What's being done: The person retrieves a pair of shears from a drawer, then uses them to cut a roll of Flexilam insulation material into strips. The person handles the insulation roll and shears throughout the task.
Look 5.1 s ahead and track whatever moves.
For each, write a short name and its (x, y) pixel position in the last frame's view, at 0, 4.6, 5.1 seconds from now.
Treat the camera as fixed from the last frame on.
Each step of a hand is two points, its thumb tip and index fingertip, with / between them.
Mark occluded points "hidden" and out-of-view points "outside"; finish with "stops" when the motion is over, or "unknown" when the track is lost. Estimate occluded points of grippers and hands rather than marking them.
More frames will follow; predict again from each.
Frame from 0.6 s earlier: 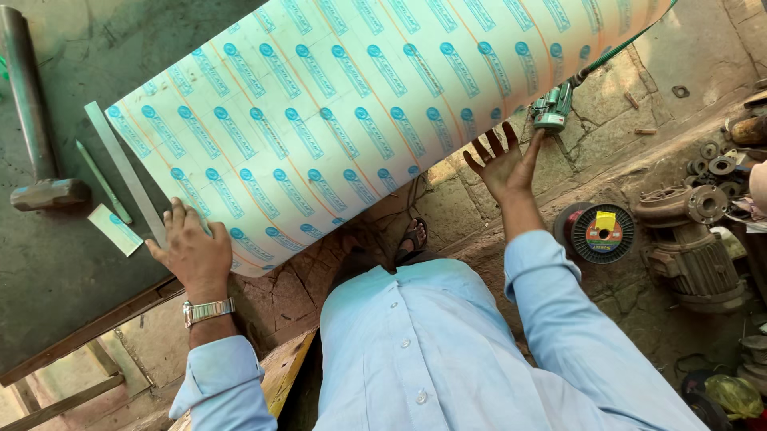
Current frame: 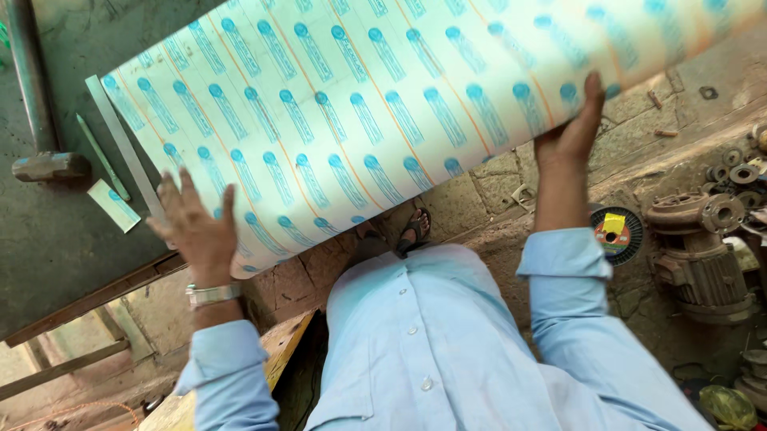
green metal tool drawer: hidden (452, 200) (463, 220)
right hand: (594, 73)/(587, 66) (439, 249)/(431, 234) (435, 256)/(428, 240)

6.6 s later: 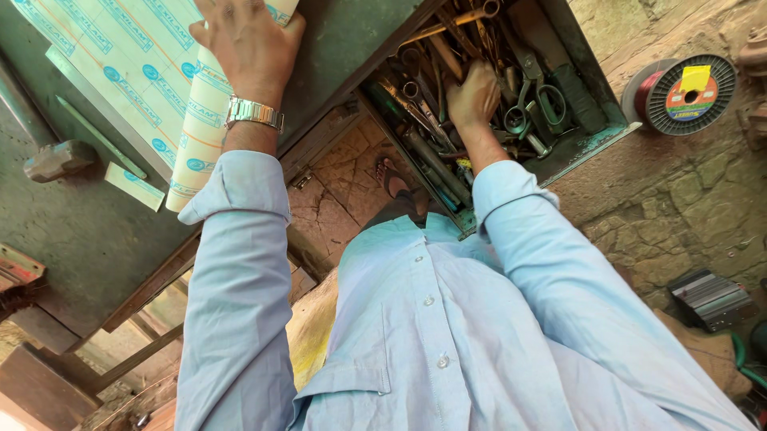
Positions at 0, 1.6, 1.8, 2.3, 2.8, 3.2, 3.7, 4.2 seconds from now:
Flexilam printed insulation sheet roll: (156, 78) (132, 86) (142, 64) (143, 76) (150, 72) (152, 80) (150, 80) (153, 68)
large metal shears: hidden (332, 65) (303, 62) (313, 31) stops
left hand: (294, 18)/outside (337, 46)/outside (330, 55)/outside (329, 49)/(301, 9) (331, 51)/(302, 22) (332, 49)/(302, 2) (333, 51)/(302, 6) (334, 47)/(304, 24)
right hand: (446, 78)/(468, 68) (332, 130)/(339, 150) (293, 129)/(304, 145) (380, 50)/(379, 31) (375, 46)/(374, 31) (363, 33)/(367, 17) (360, 53)/(348, 33) (477, 116)/(477, 128)

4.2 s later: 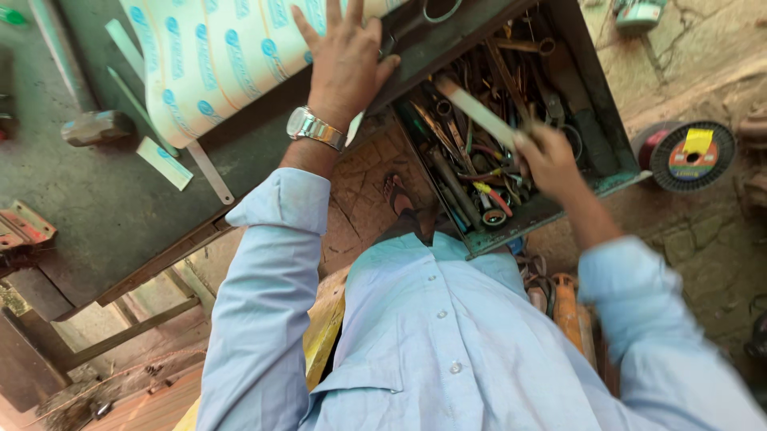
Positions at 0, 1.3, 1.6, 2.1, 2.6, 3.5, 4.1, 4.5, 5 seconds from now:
Flexilam printed insulation sheet roll: (228, 60) (263, 48) (258, 50) (326, 63) outside outside outside outside (436, 27)
green metal tool drawer: (509, 132) (509, 132) (553, 136) (515, 137) (543, 102) (553, 39) (553, 39) (553, 39) hidden
large metal shears: (395, 42) (395, 42) (395, 42) (395, 42) (395, 42) (475, 99) (554, 65) outside outside
left hand: (394, 59)/(369, 34) (441, 65)/(416, 51) (440, 59)/(412, 55) (425, 66)/(406, 70) (434, 68)/(431, 77) (449, 131)/(448, 96) (366, 42)/outside (186, 64)/(158, 51) (234, 187)/(207, 162)
right hand: (517, 138)/(515, 149) (611, 220)/(581, 223) (590, 168)/(558, 161) (559, 124)/(520, 125) (545, 89)/(507, 97) (577, 70)/(557, 59) (570, 103)/(595, 78) (652, 41)/(653, 48) outside/(649, 25)

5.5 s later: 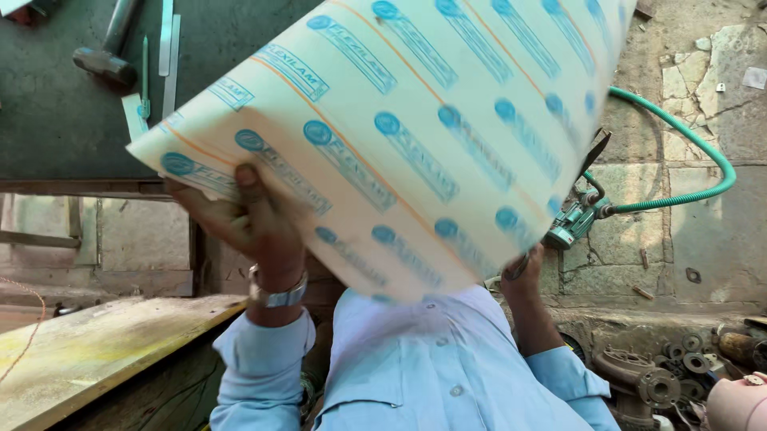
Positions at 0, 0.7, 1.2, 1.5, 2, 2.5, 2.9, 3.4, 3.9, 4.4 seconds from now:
Flexilam printed insulation sheet roll: (419, 132) (474, 94) (523, 116) (579, 176) (652, 241) (634, 287) (700, 155) outside (467, 90) (463, 131)
large metal shears: (585, 162) (545, 224) (616, 261) (721, 334) outside (573, 424) (655, 243) outside (639, 198) (600, 233)
left hand: (243, 168)/(173, 155) (489, 239)/(495, 230) (426, 237)/(450, 235) (354, 202)/(403, 207) (598, 127)/(629, 14) (675, 153)/(701, 129) (570, 66)/(602, 23) outside (321, 112)/(295, 54) (366, 239)/(344, 206)
right hand: (531, 233)/(514, 225) (526, 255)/(494, 243) (578, 265)/(582, 256) (657, 326)/(667, 328) outside (585, 400)/(597, 401) (682, 220)/(685, 221) outside (568, 201)/(585, 190) (555, 221)/(566, 216)

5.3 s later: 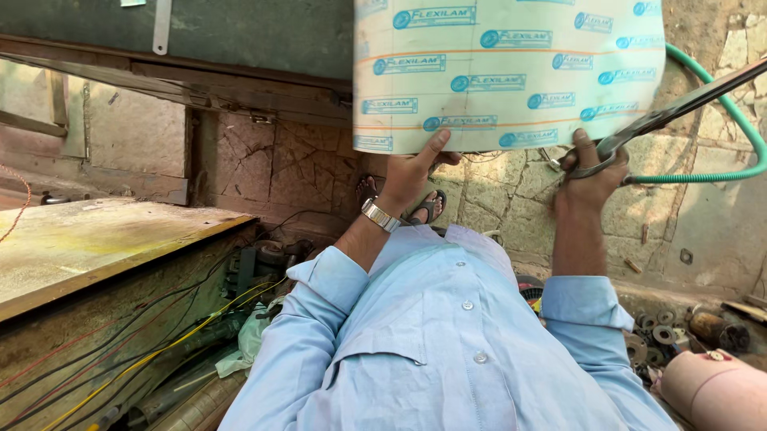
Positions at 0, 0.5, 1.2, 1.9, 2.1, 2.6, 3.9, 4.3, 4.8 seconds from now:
Flexilam printed insulation sheet roll: (503, 72) (491, 77) (479, 109) (450, 115) stops
large metal shears: (641, 126) (510, 243) (466, 188) (463, 187) stops
left hand: (444, 134)/(451, 129) (452, 144)/(451, 138) (457, 144)/(457, 142) (456, 140)/(459, 134) (456, 139)/(459, 133) (457, 140)/(460, 134) (460, 145)/(459, 136) (460, 146)/(461, 134) (461, 151)/(462, 139)
right hand: (580, 129)/(598, 130) (506, 282)/(502, 265) (467, 236)/(447, 232) (459, 220)/(449, 228) (458, 218)/(450, 227) (456, 216)/(450, 228) (454, 216)/(451, 226) (452, 210)/(450, 224) (450, 209)/(448, 224)

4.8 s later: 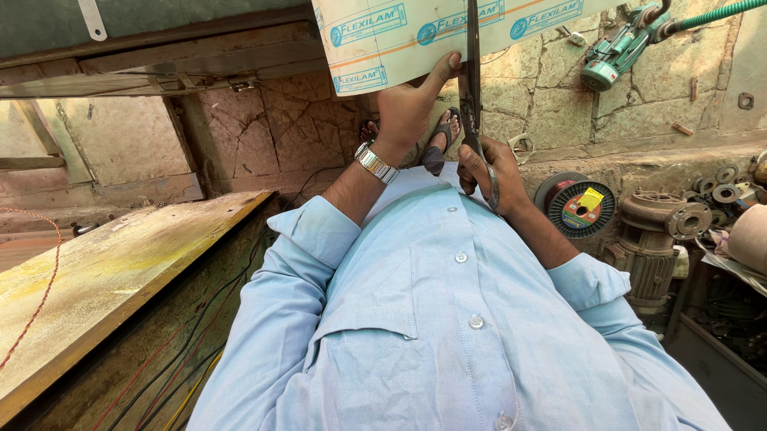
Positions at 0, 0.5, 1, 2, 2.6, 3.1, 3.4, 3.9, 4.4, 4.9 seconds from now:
Flexilam printed insulation sheet roll: (437, 34) (425, 34) (421, 32) (412, 40) stops
left hand: (457, 76)/(455, 60) (320, 73)/(226, 53) (342, 85)/(326, 31) (335, 77)/(300, 10) stops

